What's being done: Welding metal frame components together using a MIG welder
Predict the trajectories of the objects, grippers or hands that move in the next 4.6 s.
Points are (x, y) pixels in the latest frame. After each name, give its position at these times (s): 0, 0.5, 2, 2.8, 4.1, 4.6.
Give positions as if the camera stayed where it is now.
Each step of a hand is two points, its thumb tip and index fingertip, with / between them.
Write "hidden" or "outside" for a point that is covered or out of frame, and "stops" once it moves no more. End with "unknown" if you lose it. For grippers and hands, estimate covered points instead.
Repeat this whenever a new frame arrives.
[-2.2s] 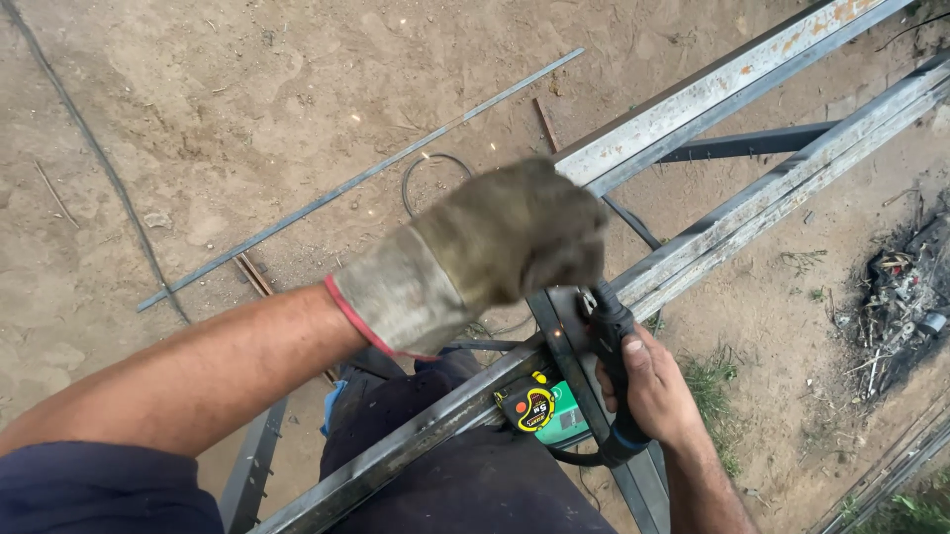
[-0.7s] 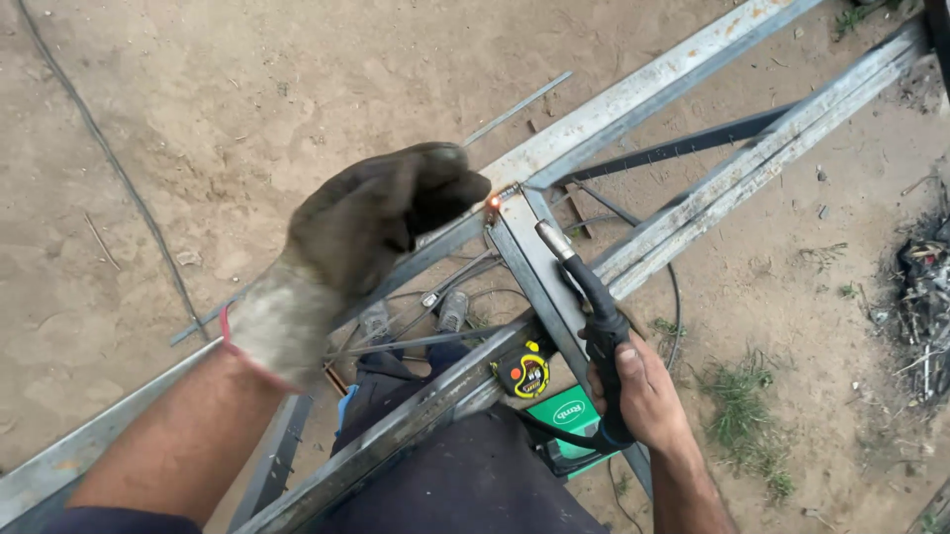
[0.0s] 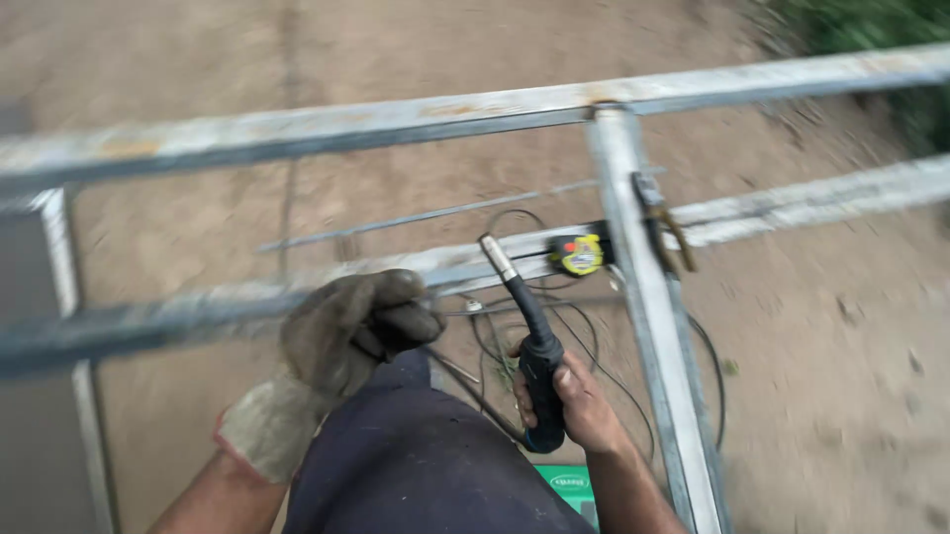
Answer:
black MIG welding torch: (540, 353) (363, 430) outside outside outside outside
left hand: (357, 287)/(410, 279) (138, 487)/(186, 441) outside outside outside outside
right hand: (560, 370)/(512, 354) (368, 449)/(352, 427) outside outside outside outside

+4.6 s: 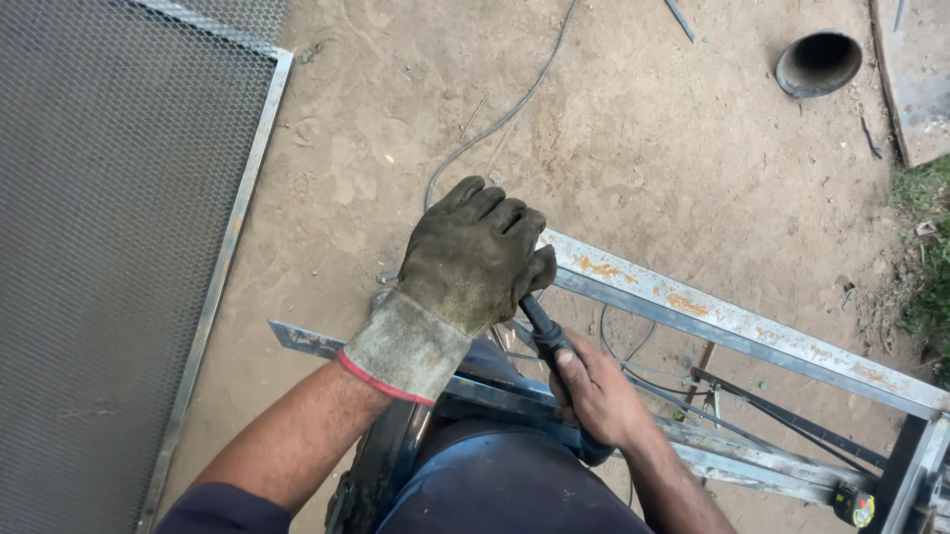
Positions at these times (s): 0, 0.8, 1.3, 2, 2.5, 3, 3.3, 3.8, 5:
left hand: (549, 251)/(531, 237) (471, 190)/(485, 174) (552, 259)/(540, 238) (482, 204)/(504, 200) (548, 250)/(531, 236) (530, 238)/(525, 227) (480, 203)/(502, 220) (548, 258)/(532, 245) (553, 255)/(539, 242)
right hand: (558, 349)/(545, 362) (551, 360)/(537, 366) (540, 362)/(533, 369) (563, 350)/(531, 362) (548, 360)/(531, 366) (564, 360)/(543, 369) (558, 357)/(547, 377) (543, 365)/(534, 369) (570, 349)/(541, 370)

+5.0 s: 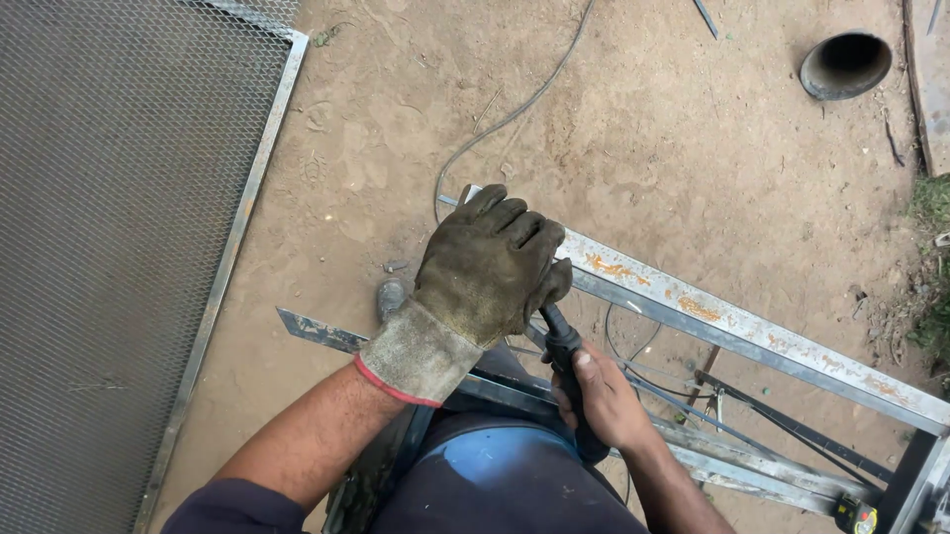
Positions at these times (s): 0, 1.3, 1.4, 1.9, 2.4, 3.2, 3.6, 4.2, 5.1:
left hand: (568, 254)/(553, 240) (527, 241)/(538, 225) (551, 257)/(549, 233) (540, 254)/(532, 226) (497, 218)/(503, 198) (566, 264)/(551, 259) (509, 219)/(511, 212) (553, 277)/(551, 237) (512, 224)/(519, 222)
right hand: (579, 349)/(548, 369) (556, 365)/(554, 383) (555, 366)/(549, 378) (563, 366)/(550, 374) (589, 353)/(547, 359) (577, 358)/(545, 366) stops

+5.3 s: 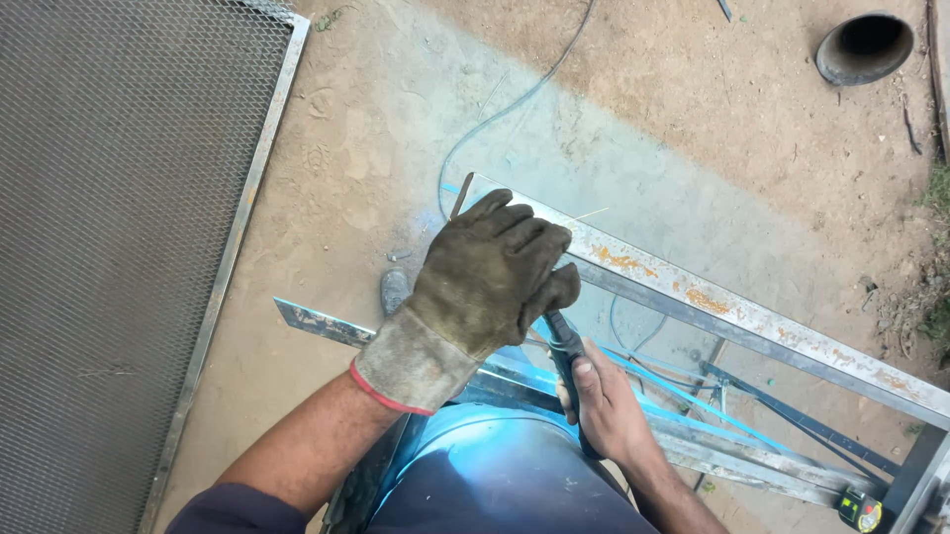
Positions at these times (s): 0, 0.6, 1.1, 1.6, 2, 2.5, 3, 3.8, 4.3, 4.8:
left hand: (562, 263)/(563, 236) (523, 223)/(518, 216) (558, 274)/(565, 264) (474, 204)/(493, 189) (501, 232)/(525, 202) (567, 254)/(552, 247) (526, 236)/(534, 203) (574, 266)/(567, 242) (507, 207)/(517, 197) (573, 251)/(566, 237)
right hand: (580, 357)/(567, 352) (587, 358)/(556, 366) (577, 363)/(558, 349) (595, 380)/(570, 359) (557, 373)/(562, 343) (560, 369)/(560, 344) (565, 372)/(561, 347) (563, 369)/(559, 343) (584, 361)/(567, 374) (575, 355)/(563, 376)

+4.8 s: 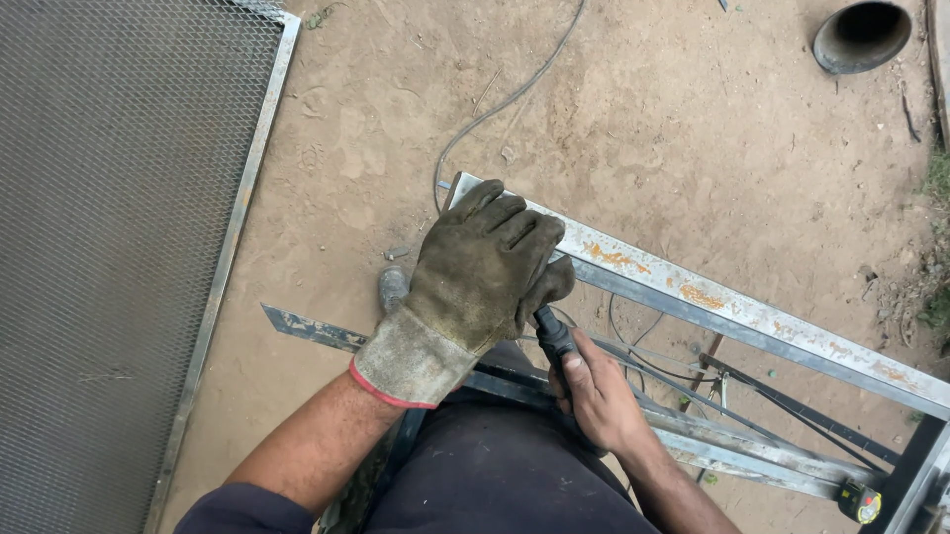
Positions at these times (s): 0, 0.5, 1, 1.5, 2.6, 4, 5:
left hand: (561, 250)/(553, 236) (564, 249)/(551, 242) (515, 240)/(525, 203) (562, 268)/(553, 245) (559, 265)/(557, 238) (563, 273)/(555, 258) (558, 270)/(555, 245)
right hand: (567, 354)/(557, 374) (566, 356)/(549, 359) (569, 363)/(556, 370) (557, 365)/(552, 357) (549, 373)/(544, 354) (546, 378)/(551, 354) (556, 373)/(553, 351)

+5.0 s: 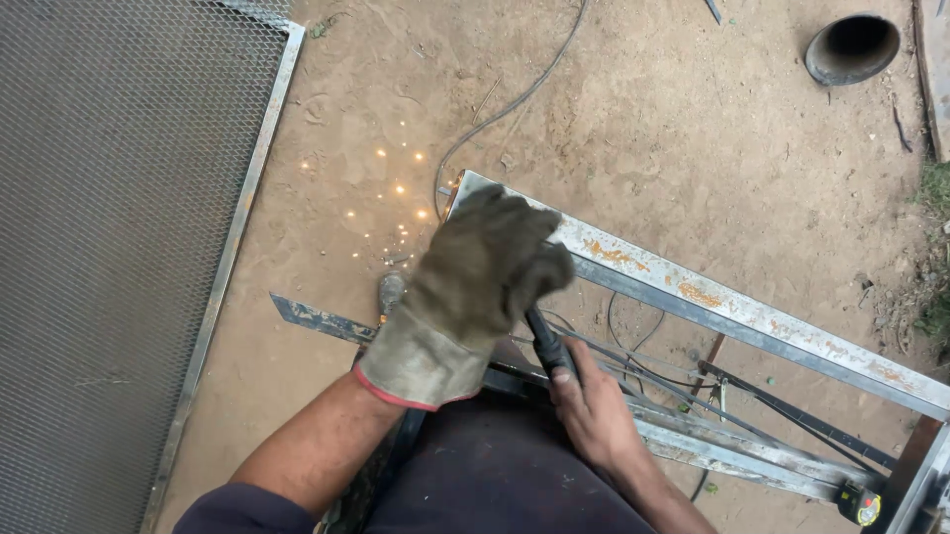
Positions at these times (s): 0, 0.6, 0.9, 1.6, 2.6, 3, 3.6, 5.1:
left hand: (560, 259)/(558, 235) (561, 249)/(558, 223) (562, 247)/(557, 218) (557, 234)/(552, 212) (557, 248)/(558, 220) (570, 255)/(567, 223) (552, 241)/(549, 233) (567, 243)/(554, 228)
right hand: (557, 367)/(554, 346) (590, 359)/(549, 360) (578, 356)/(555, 365) (572, 359)/(556, 370) (583, 362)/(547, 362) (576, 353)/(555, 366) (580, 353)/(563, 368) (568, 349)/(548, 329)

